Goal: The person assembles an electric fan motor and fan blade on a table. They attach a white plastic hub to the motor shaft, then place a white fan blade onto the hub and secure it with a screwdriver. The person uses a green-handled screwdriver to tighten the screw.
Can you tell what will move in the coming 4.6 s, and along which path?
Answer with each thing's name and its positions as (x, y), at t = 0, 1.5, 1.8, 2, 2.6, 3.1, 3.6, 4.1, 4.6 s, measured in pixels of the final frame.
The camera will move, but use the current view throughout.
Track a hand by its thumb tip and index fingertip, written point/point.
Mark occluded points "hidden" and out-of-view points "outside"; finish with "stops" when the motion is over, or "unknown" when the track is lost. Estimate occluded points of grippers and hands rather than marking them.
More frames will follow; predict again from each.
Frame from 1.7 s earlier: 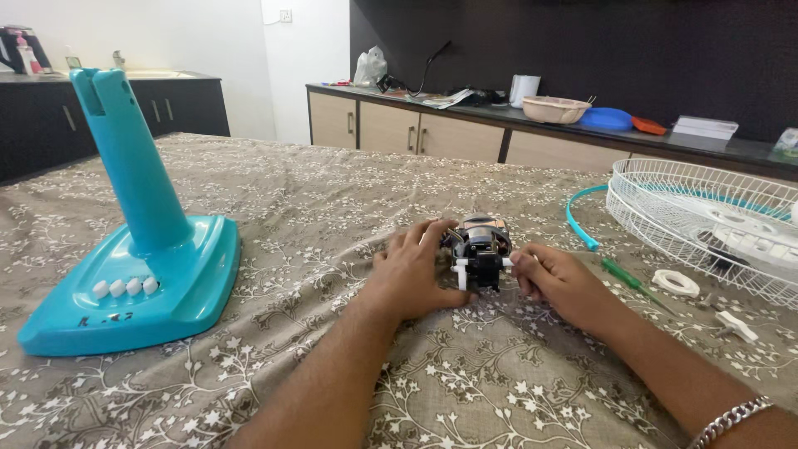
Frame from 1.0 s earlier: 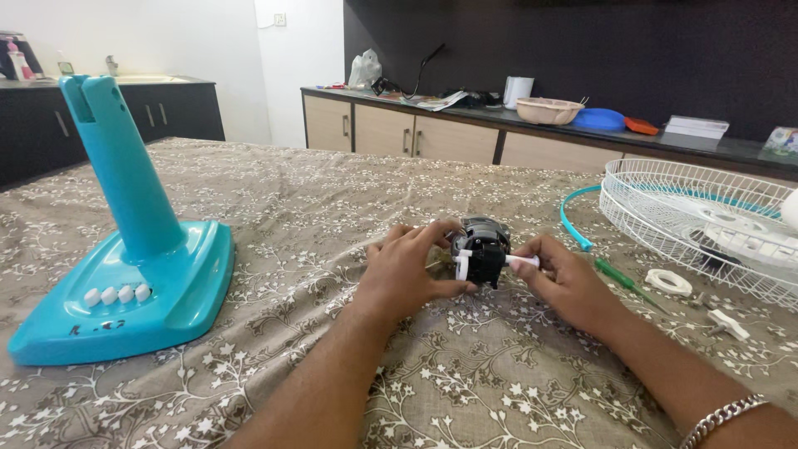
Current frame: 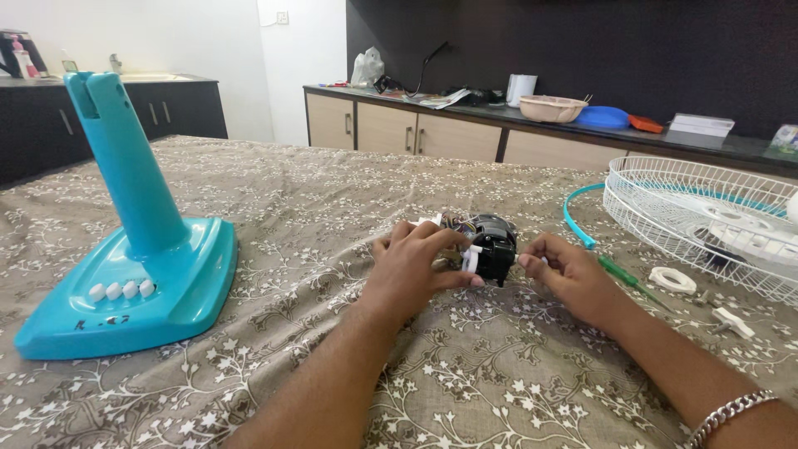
metal fan motor with black gearbox and white bracket: (491, 246) (487, 248) (489, 248) (490, 247) (489, 244) (475, 248) (468, 250) (466, 259) (464, 259)
left hand: (481, 290)/(466, 244) (473, 302)/(462, 254) (474, 293)/(461, 254) (475, 285)/(461, 250) (474, 283)/(472, 237) (449, 284)/(454, 246) (421, 211)/(399, 205) (505, 250)/(481, 229) (489, 223)/(478, 232)
right hand: (525, 261)/(525, 268) (517, 258)/(522, 292) (515, 274)/(507, 270) (516, 278)/(511, 271) (509, 265)/(516, 259) (499, 271)/(503, 268) (497, 268)/(514, 251) (487, 285)/(512, 247) (501, 264)/(507, 256)

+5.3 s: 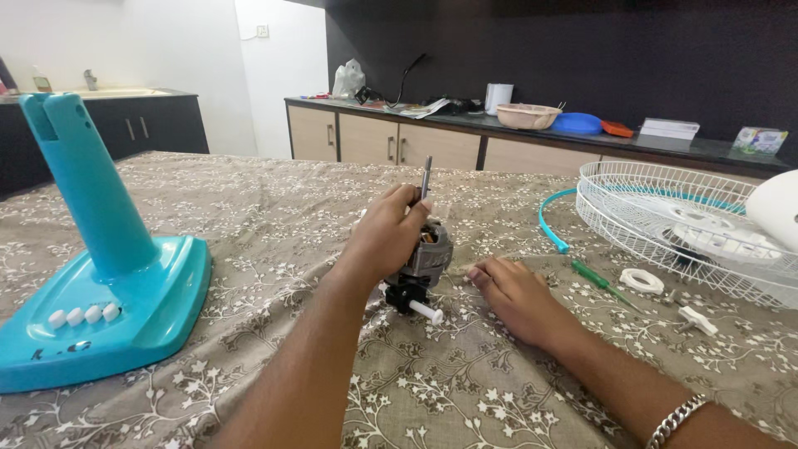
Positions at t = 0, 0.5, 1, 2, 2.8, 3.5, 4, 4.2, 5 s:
metal fan motor with black gearbox and white bracket: (420, 257) (465, 240) (456, 245) (457, 243) (427, 245) (470, 244) (465, 248) stops
round white perforated plastic motor cover: (714, 234) (714, 234) (714, 234) (714, 234) (714, 234) (714, 234) (714, 234) (714, 234) (741, 249)
left hand: (425, 200)/(423, 204) (466, 191)/(456, 189) (461, 200)/(460, 192) (475, 226)/(465, 218) (449, 208)/(446, 202) (461, 300)/(453, 209) (460, 289)/(448, 220) stops
right hand: (475, 271)/(476, 272) (487, 274)/(490, 236) (505, 253)/(499, 257) (465, 272)/(493, 228) (401, 264)/(444, 208) (472, 287)/(474, 213) (475, 296)/(464, 215) (505, 229)/(506, 189) (701, 234)/(706, 235)

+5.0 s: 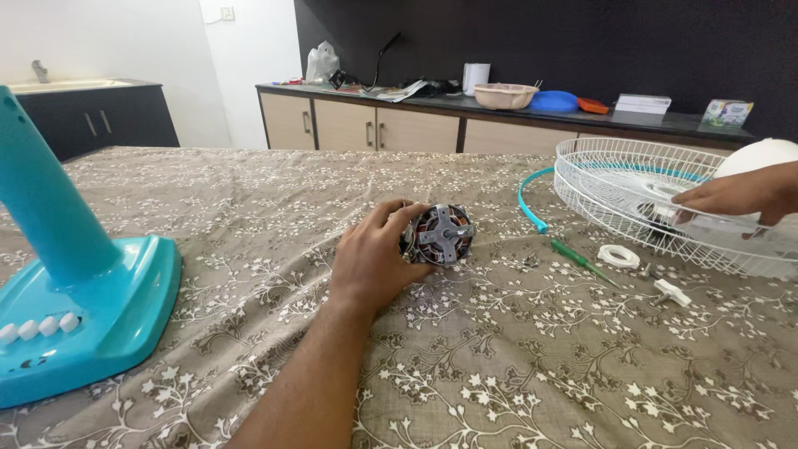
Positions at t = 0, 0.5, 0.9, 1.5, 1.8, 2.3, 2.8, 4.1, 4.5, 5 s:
metal fan motor with black gearbox and white bracket: (439, 236) (430, 228) (443, 244) (437, 256) (451, 258) (443, 249) (442, 257) (436, 255) stops
round white perforated plastic motor cover: (711, 217) (691, 138) (547, 139) (482, 228) (505, 224) (498, 226) (488, 230) stops
left hand: (438, 277)/(424, 208) (437, 271)/(394, 196) (438, 286)/(410, 205) (430, 294)/(423, 214) (443, 277)/(433, 227) (433, 243)/(405, 234) (435, 235)/(433, 214) (421, 210)/(414, 213) (377, 192)/(374, 196) (395, 192)/(399, 198)
right hand: (673, 205)/(677, 206) (697, 131)/(694, 129) (602, 123)/(563, 128) (516, 216)/(504, 217) (535, 217)/(519, 218) (527, 222)/(516, 223) (519, 227)/(506, 233) stops

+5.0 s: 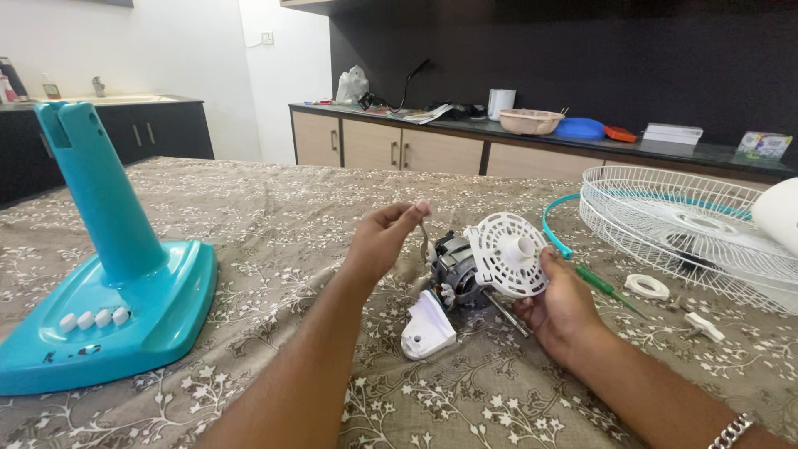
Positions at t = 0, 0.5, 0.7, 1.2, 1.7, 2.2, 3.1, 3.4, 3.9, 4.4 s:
metal fan motor with black gearbox and white bracket: (460, 272) (462, 276) (463, 276) (460, 274) (466, 272) (469, 276) (436, 242) (439, 242) (440, 242) (466, 254)
round white perforated plastic motor cover: (511, 254) (516, 254) (516, 255) (511, 255) (517, 252) (537, 236) (485, 232) (484, 220) (495, 232) (483, 245)
left hand: (422, 212)/(425, 217) (455, 266)/(445, 255) (454, 267)/(440, 269) (450, 273)/(425, 263) (482, 295)/(461, 234) (495, 320)/(495, 276) (459, 248)/(431, 170) (461, 242)/(424, 169) (466, 242)/(431, 182) (465, 254)/(440, 196)
right hand: (548, 255)/(527, 257) (551, 250)/(525, 253) (550, 251)/(524, 254) (546, 252)/(525, 255) (555, 248)/(524, 249) (575, 248)/(542, 245) (512, 231)/(503, 221) (514, 213)/(503, 207) (530, 225)/(518, 214) (516, 235)/(515, 224)

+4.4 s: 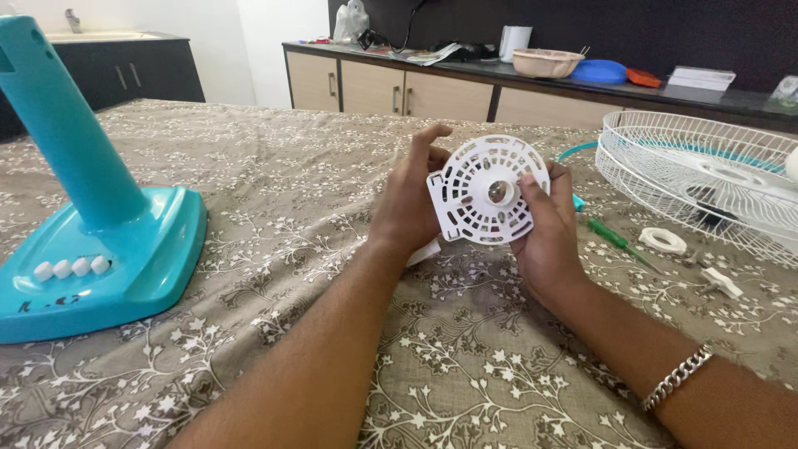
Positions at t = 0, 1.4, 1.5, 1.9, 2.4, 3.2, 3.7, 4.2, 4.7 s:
metal fan motor with black gearbox and white bracket: (471, 200) (465, 209) (459, 215) (458, 212) (445, 210) (449, 210) (469, 203) (472, 197) (478, 192)
round white perforated plastic motor cover: (491, 190) (473, 201) (472, 206) (472, 203) (458, 203) (461, 199) (481, 192) (481, 191) (488, 184)
left hand: (470, 199)/(445, 134) (447, 374)/(491, 282) outside/(491, 338) outside/(456, 346) outside/(478, 340) outside/(506, 336) (466, 255)/(438, 170) (458, 207)/(449, 120) (491, 229)/(466, 134)
right hand: (528, 177)/(528, 166) (482, 207)/(478, 189) (481, 207)/(476, 191) (479, 206)/(474, 190) (470, 212)/(464, 193) (474, 206)/(468, 183) (502, 180)/(495, 171) (494, 182)/(491, 166) (503, 180)/(499, 169)

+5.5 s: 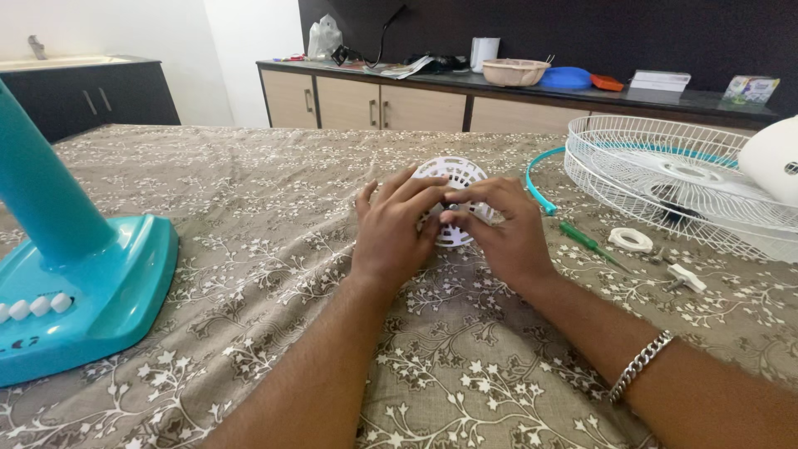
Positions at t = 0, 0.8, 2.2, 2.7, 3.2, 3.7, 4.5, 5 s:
metal fan motor with black gearbox and white bracket: (444, 212) (457, 216) (460, 214) stops
round white perforated plastic motor cover: (449, 201) (460, 204) (464, 205) stops
left hand: (447, 211)/(452, 194) (454, 212)/(460, 203) (477, 228)/(463, 195) (470, 216)/(458, 190) (471, 203)/(461, 189) (477, 212)/(458, 191) (473, 211)/(460, 184) (470, 221)/(461, 190)
right hand: (465, 209)/(460, 193) (449, 232)/(454, 197) (453, 237)/(472, 180) (455, 242)/(467, 196) (457, 232)/(476, 185) (454, 239)/(464, 199) (451, 243)/(458, 199) (450, 242)/(457, 193)

